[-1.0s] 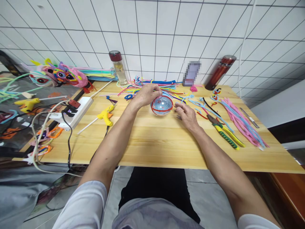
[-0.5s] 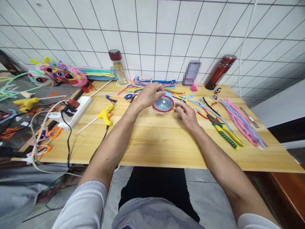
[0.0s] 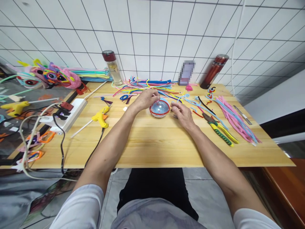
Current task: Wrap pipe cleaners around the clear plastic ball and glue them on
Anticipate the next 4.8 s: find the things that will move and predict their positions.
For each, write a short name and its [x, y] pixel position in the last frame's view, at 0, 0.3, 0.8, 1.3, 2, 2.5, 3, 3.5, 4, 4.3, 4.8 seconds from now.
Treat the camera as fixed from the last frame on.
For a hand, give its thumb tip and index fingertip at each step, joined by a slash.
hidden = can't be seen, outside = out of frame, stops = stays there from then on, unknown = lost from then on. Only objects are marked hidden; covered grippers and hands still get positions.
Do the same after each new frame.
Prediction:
left hand: [158, 98]/[158, 100] [158, 98]/[158, 100] [159, 99]/[158, 101] [165, 103]/[163, 99] [163, 101]/[162, 96] [156, 92]/[156, 98] [163, 132]/[164, 132] [163, 131]/[163, 133] [165, 129]/[166, 130] [169, 128]/[168, 130] [174, 128]/[166, 126]
right hand: [172, 106]/[170, 105] [172, 107]/[170, 105] [172, 106]/[169, 105] [173, 106]/[170, 105] [182, 104]/[178, 105] [187, 106]/[183, 107] [185, 107]/[180, 108] stops

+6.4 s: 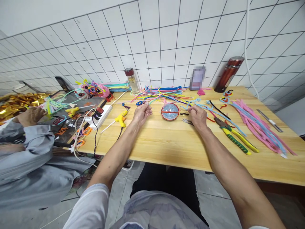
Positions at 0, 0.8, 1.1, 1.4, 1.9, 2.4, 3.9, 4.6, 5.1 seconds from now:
left hand: [149, 101]/[148, 105] [149, 99]/[151, 103] [150, 96]/[147, 102] [154, 104]/[152, 105] [151, 109]/[154, 109] [152, 110]/[153, 111] unknown

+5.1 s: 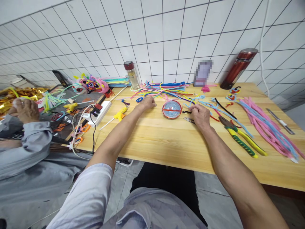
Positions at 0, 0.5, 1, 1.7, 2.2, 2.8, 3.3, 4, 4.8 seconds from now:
left hand: [154, 105]/[154, 106] [157, 107]/[158, 108] [159, 109]/[161, 110] [154, 108]/[156, 108] [154, 106]/[155, 107] [155, 107]/[155, 108] [154, 103]/[153, 107] [151, 106]/[152, 109] [151, 99]/[152, 104]

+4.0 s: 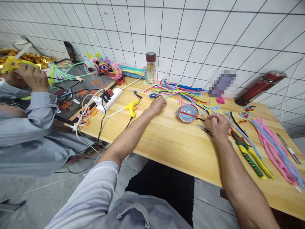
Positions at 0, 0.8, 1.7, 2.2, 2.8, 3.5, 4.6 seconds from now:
left hand: [164, 105]/[164, 108] [167, 98]/[167, 103] [166, 105]/[168, 107] [167, 106]/[166, 108] [168, 104]/[168, 107] [165, 106]/[166, 107] [166, 108]/[167, 110]
right hand: [213, 119]/[207, 117] [215, 119]/[210, 119] [211, 119]/[206, 119] [213, 118]/[207, 117] [212, 118]/[207, 118] [226, 114]/[219, 112] [221, 122]/[214, 122]

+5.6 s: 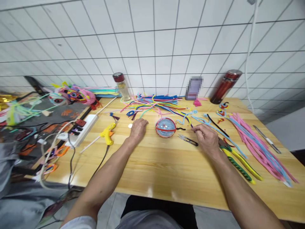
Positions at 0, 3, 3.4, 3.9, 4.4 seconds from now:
left hand: [146, 123]/[150, 125] [114, 96]/[112, 96] [126, 93]/[124, 92] [134, 96]/[133, 95] [155, 95]/[153, 97]
right hand: [201, 131]/[194, 132] [192, 134]/[188, 135] [194, 133]/[189, 134] stops

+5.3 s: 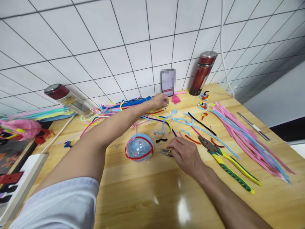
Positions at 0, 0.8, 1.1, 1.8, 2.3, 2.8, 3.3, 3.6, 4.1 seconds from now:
small red and blue pipe cleaner curl: [204, 106] [204, 106] [204, 106] [204, 106] [204, 106] [200, 105] [187, 103] hidden hidden
left hand: [164, 106]/[167, 106] [127, 100]/[130, 98] [98, 147]/[100, 140] [163, 204]/[172, 203] [168, 213]/[177, 217] stops
right hand: [174, 146]/[168, 150] [175, 144]/[168, 148] [174, 142]/[167, 145] [181, 144]/[173, 141] [210, 103]/[204, 102] [202, 102]/[200, 102] [189, 101]/[190, 100] [176, 103]/[175, 104] [171, 102]/[173, 102]

